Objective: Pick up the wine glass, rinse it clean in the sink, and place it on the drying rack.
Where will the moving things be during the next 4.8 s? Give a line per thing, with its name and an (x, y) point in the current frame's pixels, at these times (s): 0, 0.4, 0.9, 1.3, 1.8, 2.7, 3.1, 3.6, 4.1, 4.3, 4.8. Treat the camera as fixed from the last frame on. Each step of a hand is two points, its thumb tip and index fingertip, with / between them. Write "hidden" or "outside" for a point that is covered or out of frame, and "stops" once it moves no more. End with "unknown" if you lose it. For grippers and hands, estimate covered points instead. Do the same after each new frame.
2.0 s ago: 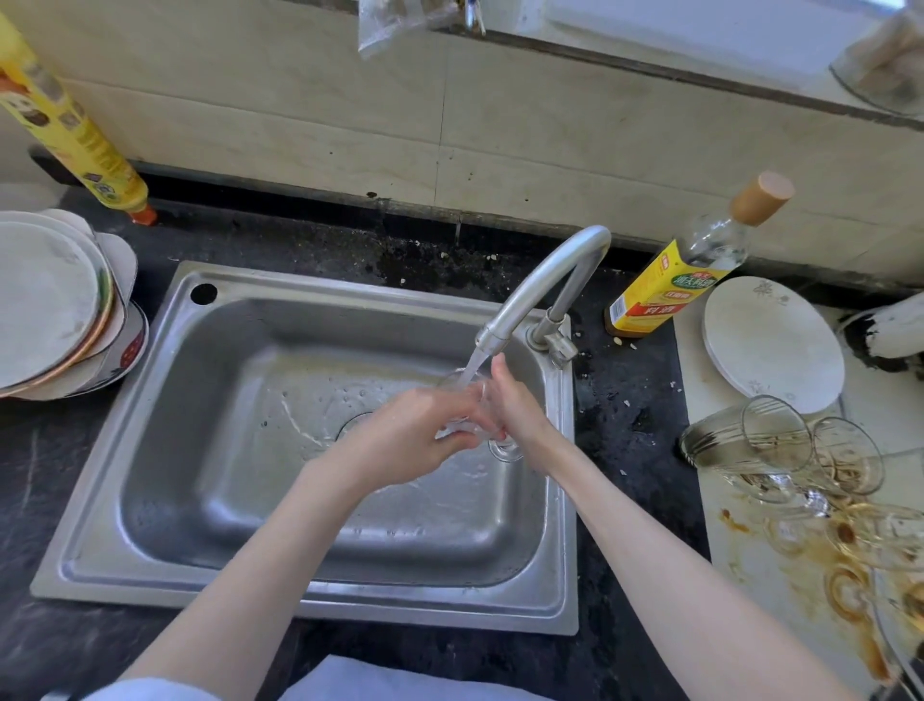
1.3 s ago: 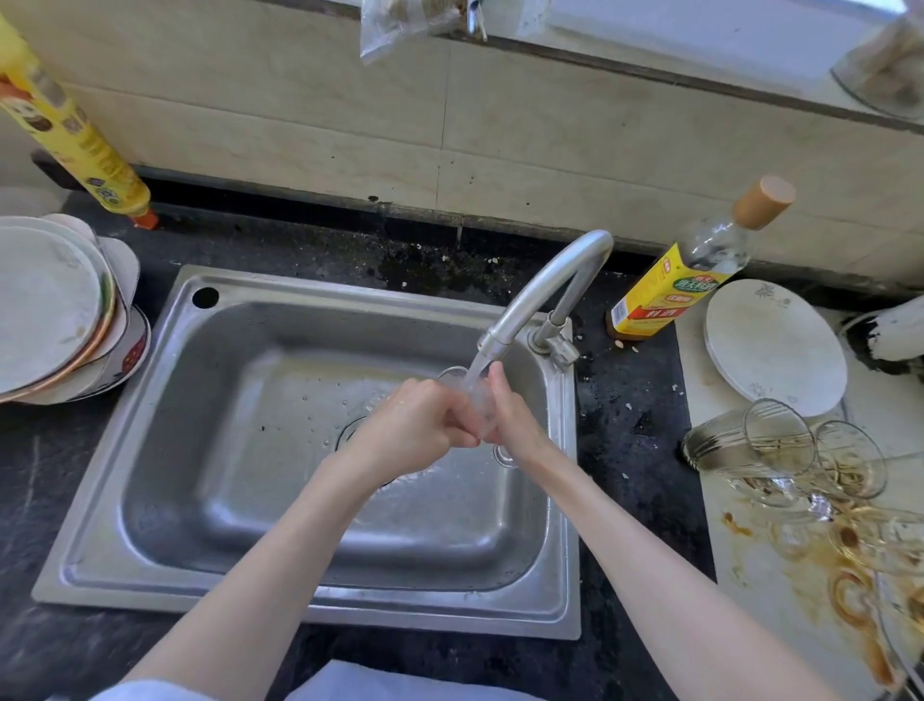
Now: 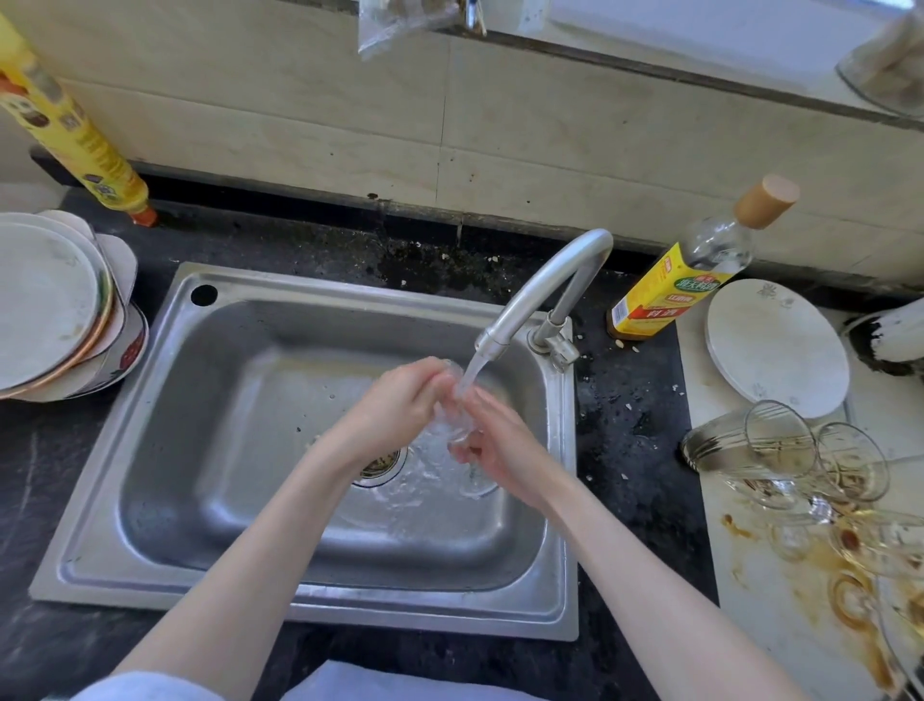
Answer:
clear wine glass: (452, 416) (444, 410) (458, 414) (454, 417) (457, 409) (468, 402) (429, 378) (399, 403) (420, 410) (432, 387) (477, 408)
left hand: (445, 375)/(453, 401) (441, 340)/(434, 382) (457, 359)/(457, 394) (460, 366)/(454, 399) (457, 354)/(460, 375) (497, 388)/(469, 342) (450, 332)/(432, 349) (395, 360)/(430, 397) (400, 360)/(416, 393) (430, 333)/(433, 362) (507, 424)/(482, 378)
right hand: (457, 382)/(426, 384) (452, 375)/(423, 368) (463, 375)/(432, 375) (454, 374)/(434, 393) (470, 386)/(444, 418) (500, 381)/(449, 421) (439, 418)/(439, 428) (460, 394)/(442, 383) (469, 384)/(447, 412) (464, 411)/(452, 422) (472, 443)/(468, 435)

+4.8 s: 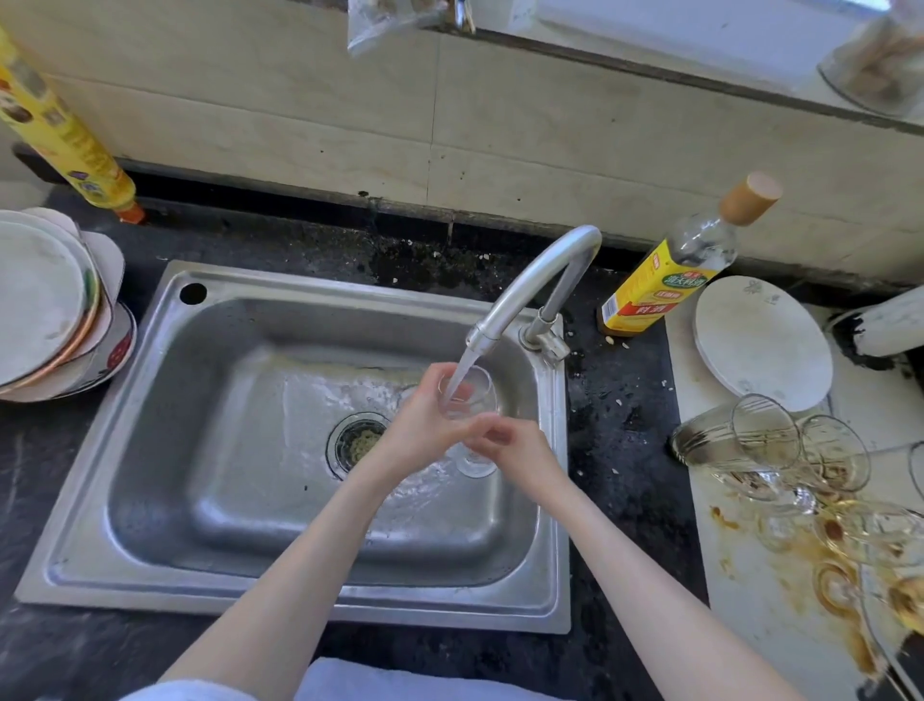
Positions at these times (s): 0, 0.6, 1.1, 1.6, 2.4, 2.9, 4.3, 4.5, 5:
clear wine glass: (469, 405) (456, 402) (454, 392) (453, 398) (491, 460) outside hidden hidden hidden
left hand: (499, 420)/(473, 374) (487, 424)/(459, 372) (483, 414)/(459, 360) (475, 397)/(444, 369) (468, 503)/(460, 436) outside unknown
right hand: (465, 440)/(461, 432) (541, 357)/(557, 341) (571, 330)/(566, 337) (476, 427)/(458, 458) (500, 456)/(487, 470) outside unknown

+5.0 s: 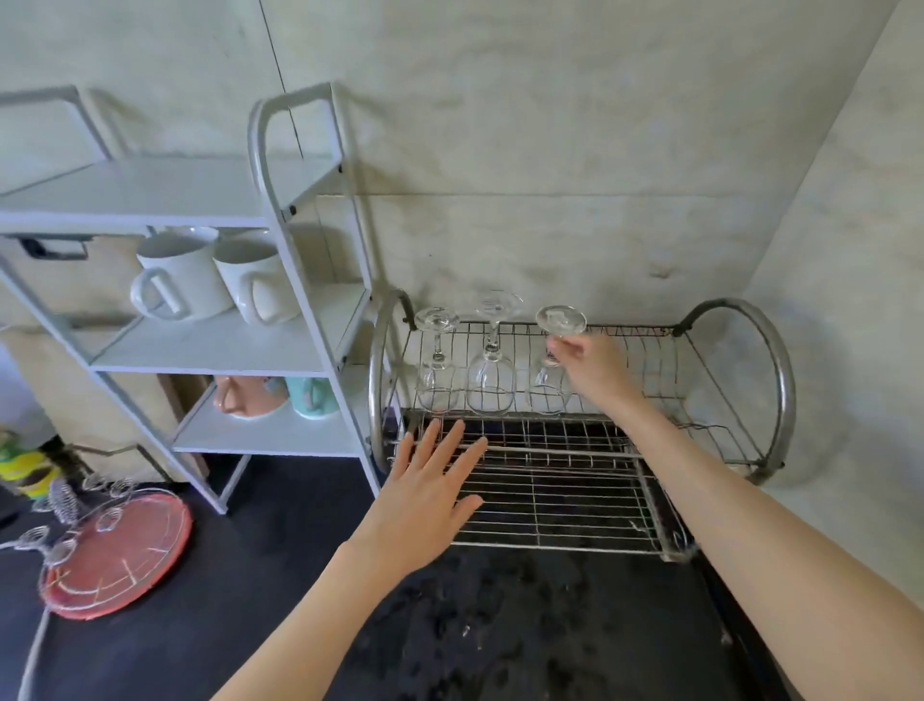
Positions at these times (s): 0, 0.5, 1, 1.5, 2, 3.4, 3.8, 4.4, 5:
left hand: (480, 486)/(484, 424) (477, 488)/(486, 425) (470, 546)/(466, 465) outside unknown
right hand: (548, 340)/(543, 336) (538, 349)/(535, 351) (503, 450)/(525, 386) outside unknown

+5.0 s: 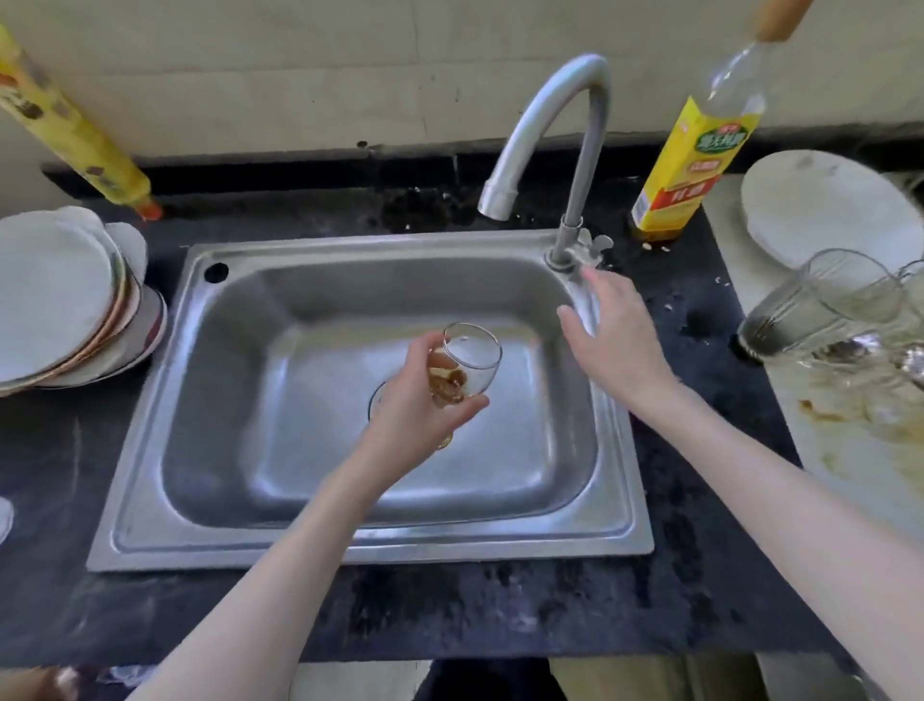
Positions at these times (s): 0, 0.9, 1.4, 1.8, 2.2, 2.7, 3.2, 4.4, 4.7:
brown-stained wine glass: (458, 374) (475, 360) (478, 395) (468, 385) (464, 360) (482, 373) (479, 359) (484, 423) (485, 377)
left hand: (485, 396)/(453, 337) (510, 362)/(480, 319) (500, 362)/(494, 367) (469, 340)/(484, 366) (472, 302)/(473, 324) (480, 292)/(482, 327) (459, 321)/(462, 296) (452, 388)/(454, 387) (452, 376)/(442, 341)
right hand: (563, 305)/(581, 263) (571, 294)/(573, 264) (504, 369)/(501, 372) (472, 392)/(475, 375) (459, 371)/(440, 373) (498, 303)/(444, 370) (502, 301)/(447, 333) (493, 375)/(473, 411) (506, 321)/(464, 359)

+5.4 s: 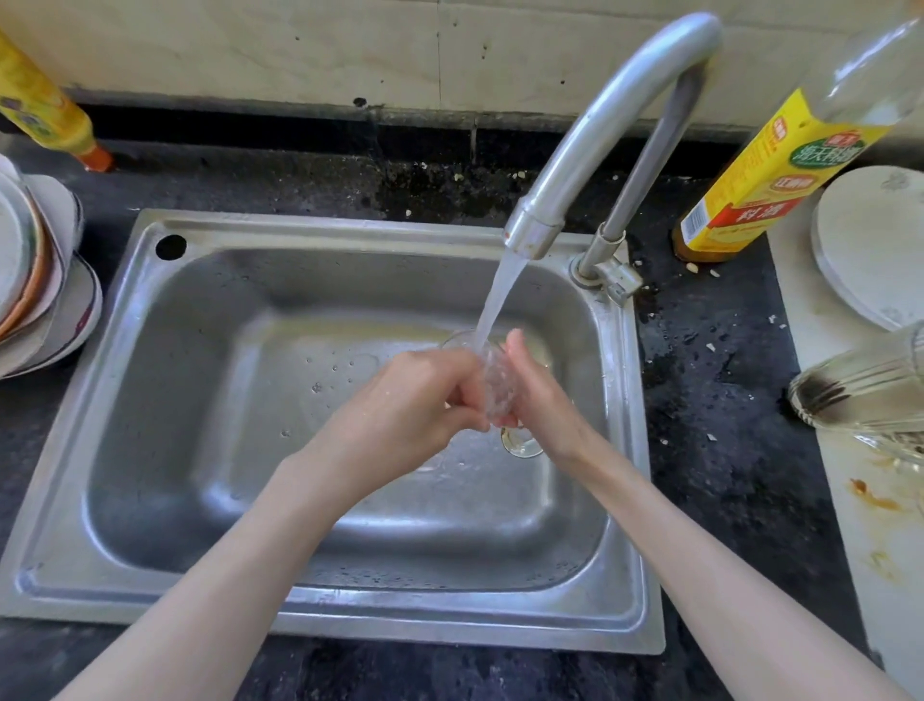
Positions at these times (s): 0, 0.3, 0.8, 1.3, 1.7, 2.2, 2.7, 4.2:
brown-stained wine glass: (494, 389) (494, 397) (485, 411) (477, 414) (482, 412) (469, 392) (469, 402) (478, 405)
left hand: (483, 413)/(480, 412) (471, 430)/(498, 436) (455, 437)/(480, 448) (469, 448)/(479, 445) (484, 442)/(470, 440) (487, 423)/(450, 414) (479, 435)/(460, 416) (469, 429)/(473, 438)
right hand: (503, 326)/(473, 392) (504, 326)/(466, 396) (496, 342)/(447, 413) (485, 349)/(438, 414) (482, 355)/(447, 407) (467, 356)/(452, 398) (464, 345)/(423, 381) (484, 356)/(435, 394)

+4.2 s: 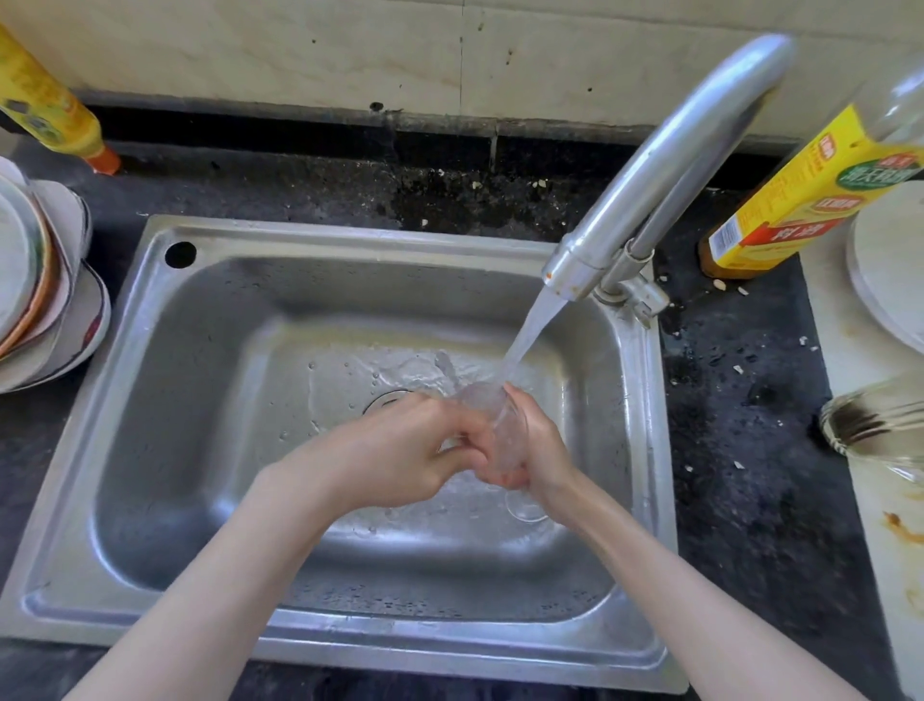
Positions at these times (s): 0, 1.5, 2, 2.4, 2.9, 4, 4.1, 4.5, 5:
brown-stained wine glass: (498, 431) (461, 380) (433, 399) (436, 400) (433, 387) (489, 392) (491, 395) (490, 410) (490, 405)
left hand: (488, 458)/(493, 467) (481, 311)/(445, 307) (423, 348)/(416, 375) (427, 360)/(424, 384) (401, 337)/(386, 361) (540, 414)/(498, 346) (535, 424)/(503, 350) (537, 441)/(503, 356) (528, 428)/(490, 369)
right hand: (503, 376)/(453, 418) (448, 407)/(449, 426) (506, 370)/(465, 400) (484, 418)/(460, 386) (489, 410)/(502, 421) (464, 427)/(473, 394) (461, 432)/(472, 387) (466, 444)/(480, 384) (495, 450)/(496, 402)

